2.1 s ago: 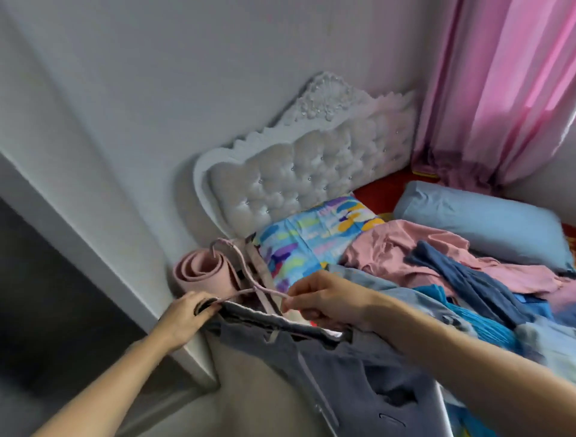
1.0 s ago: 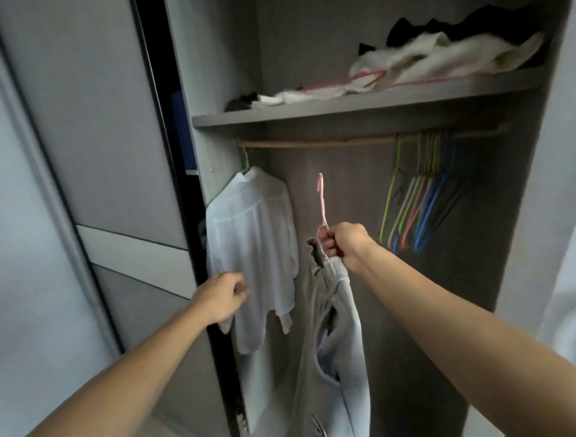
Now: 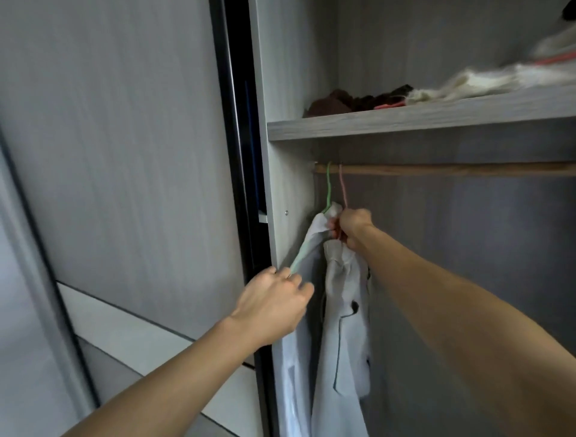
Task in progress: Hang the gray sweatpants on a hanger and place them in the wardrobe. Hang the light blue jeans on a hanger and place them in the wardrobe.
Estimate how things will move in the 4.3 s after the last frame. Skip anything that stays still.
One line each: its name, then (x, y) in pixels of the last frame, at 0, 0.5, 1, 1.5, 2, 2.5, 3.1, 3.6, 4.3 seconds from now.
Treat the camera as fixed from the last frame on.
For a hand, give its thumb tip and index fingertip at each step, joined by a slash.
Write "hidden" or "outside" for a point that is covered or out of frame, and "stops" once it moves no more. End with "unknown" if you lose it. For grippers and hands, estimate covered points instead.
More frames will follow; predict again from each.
gray sweatpants: (342, 338) (325, 345) (364, 275) (364, 275) hidden hidden hidden hidden hidden
white shirt on a green hanger: (299, 311) (294, 290) (332, 226) (332, 226) hidden hidden hidden hidden hidden
left hand: (292, 311)/(289, 305) (353, 294)/(343, 296) (506, 318)/(490, 313) (500, 309)/(488, 301) outside unknown
right hand: (342, 217)/(334, 222) (397, 223)/(394, 228) outside outside outside unknown

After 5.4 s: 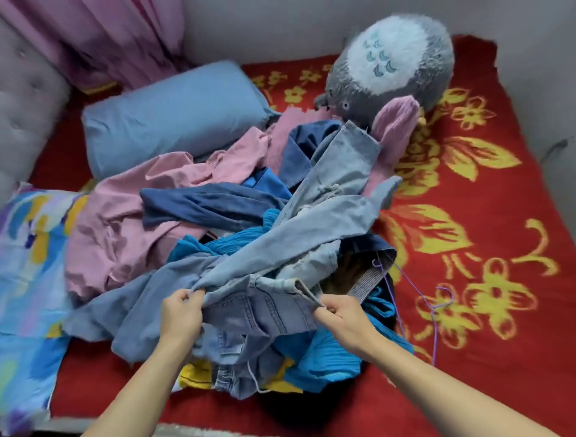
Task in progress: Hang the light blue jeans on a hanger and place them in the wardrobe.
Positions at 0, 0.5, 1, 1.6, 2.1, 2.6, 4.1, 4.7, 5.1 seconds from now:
light blue ripped jeans: (284, 257) (323, 305) (346, 319) (254, 316) hidden hidden (308, 298) (304, 298) (250, 295)
left hand: (200, 291)/(196, 305) (243, 369)/(247, 345) (322, 392)/(326, 382) outside unknown
right hand: (317, 312)/(333, 320) (354, 403)/(375, 417) (369, 436)/(382, 411) (391, 347)/(384, 350) unknown

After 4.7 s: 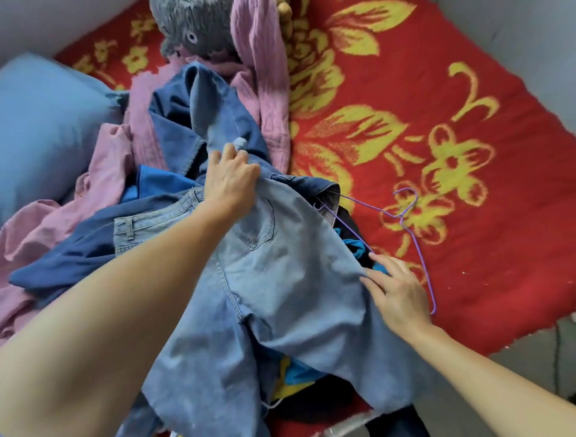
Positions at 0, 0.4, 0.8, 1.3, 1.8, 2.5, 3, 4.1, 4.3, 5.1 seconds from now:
purple wire hanger: (392, 236) (392, 236) (392, 236) (392, 236) (392, 236) (389, 230) (374, 223) (290, 133) (294, 121) (148, 210)
light blue ripped jeans: (261, 288) (165, 357) (188, 351) (185, 361) (184, 360) (175, 326) (184, 304) (197, 296) (188, 296) (173, 307)
left hand: (246, 182)/(252, 174) (110, 233)/(126, 225) (142, 313)/(135, 297) (156, 382)/(154, 378) (136, 391)/(139, 371) (222, 268)/(204, 249) (244, 261)/(220, 240) (161, 262)/(151, 255) (157, 262)/(149, 257) (138, 266)/(126, 242)
right hand: (363, 278)/(362, 273) (269, 401)/(280, 393) outside/(167, 436) outside outside (382, 260)/(394, 247) (379, 192)/(383, 215) (172, 114)/(202, 117) (158, 96)/(190, 98) (120, 221)/(124, 219)

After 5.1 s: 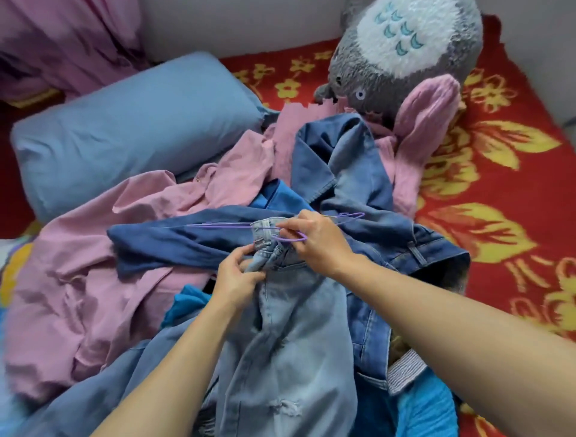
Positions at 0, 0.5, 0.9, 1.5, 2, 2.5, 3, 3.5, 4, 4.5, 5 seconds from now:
purple wire hanger: (279, 225) (291, 262) (298, 273) (290, 292) (280, 282) (257, 263) (271, 256) (284, 249) (281, 268) outside outside
light blue ripped jeans: (288, 338) (285, 339) (288, 344) (285, 358) (281, 370) (285, 348) (288, 343) (287, 343) (283, 344) (244, 323) outside
left hand: (268, 280)/(262, 250) (260, 228)/(246, 231) (286, 244)/(252, 230) (253, 285)/(258, 276) (260, 294)/(260, 294) (228, 264)/(230, 273) (269, 236)/(247, 239) (271, 244)/(260, 244) (268, 260)/(257, 243) (191, 207)/(166, 198) (58, 412)/(53, 418)
right hand: (281, 232)/(278, 230) (292, 284)/(289, 274) (292, 292)/(289, 283) (312, 300)/(288, 294) (294, 289)/(278, 291) (275, 263)/(257, 264) (284, 271)/(268, 263) (283, 280)/(289, 262) (292, 278)/(293, 266) outside outside

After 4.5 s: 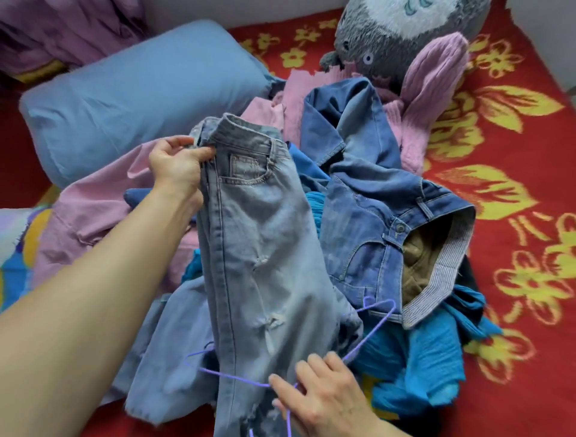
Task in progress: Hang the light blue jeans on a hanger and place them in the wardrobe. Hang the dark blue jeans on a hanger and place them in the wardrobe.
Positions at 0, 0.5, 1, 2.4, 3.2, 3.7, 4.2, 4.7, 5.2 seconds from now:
purple wire hanger: (292, 371) (221, 408) hidden hidden hidden hidden hidden hidden hidden
light blue ripped jeans: (265, 266) (232, 405) hidden hidden hidden hidden hidden hidden hidden
left hand: (214, 152)/(192, 141) (102, 336)/(100, 338) unknown
right hand: (275, 391)/(280, 379) (207, 374)/(255, 378) unknown

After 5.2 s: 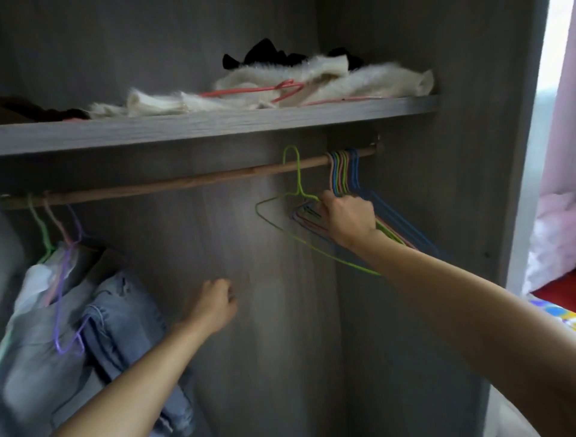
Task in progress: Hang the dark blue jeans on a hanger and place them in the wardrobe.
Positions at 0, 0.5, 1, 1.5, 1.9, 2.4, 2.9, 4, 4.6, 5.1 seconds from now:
lime green hanger: (315, 225) outside hidden hidden hidden hidden hidden hidden hidden hidden
left hand: (232, 292)/(229, 290) outside outside outside outside outside outside outside outside outside
right hand: (319, 204)/(327, 200) outside unknown

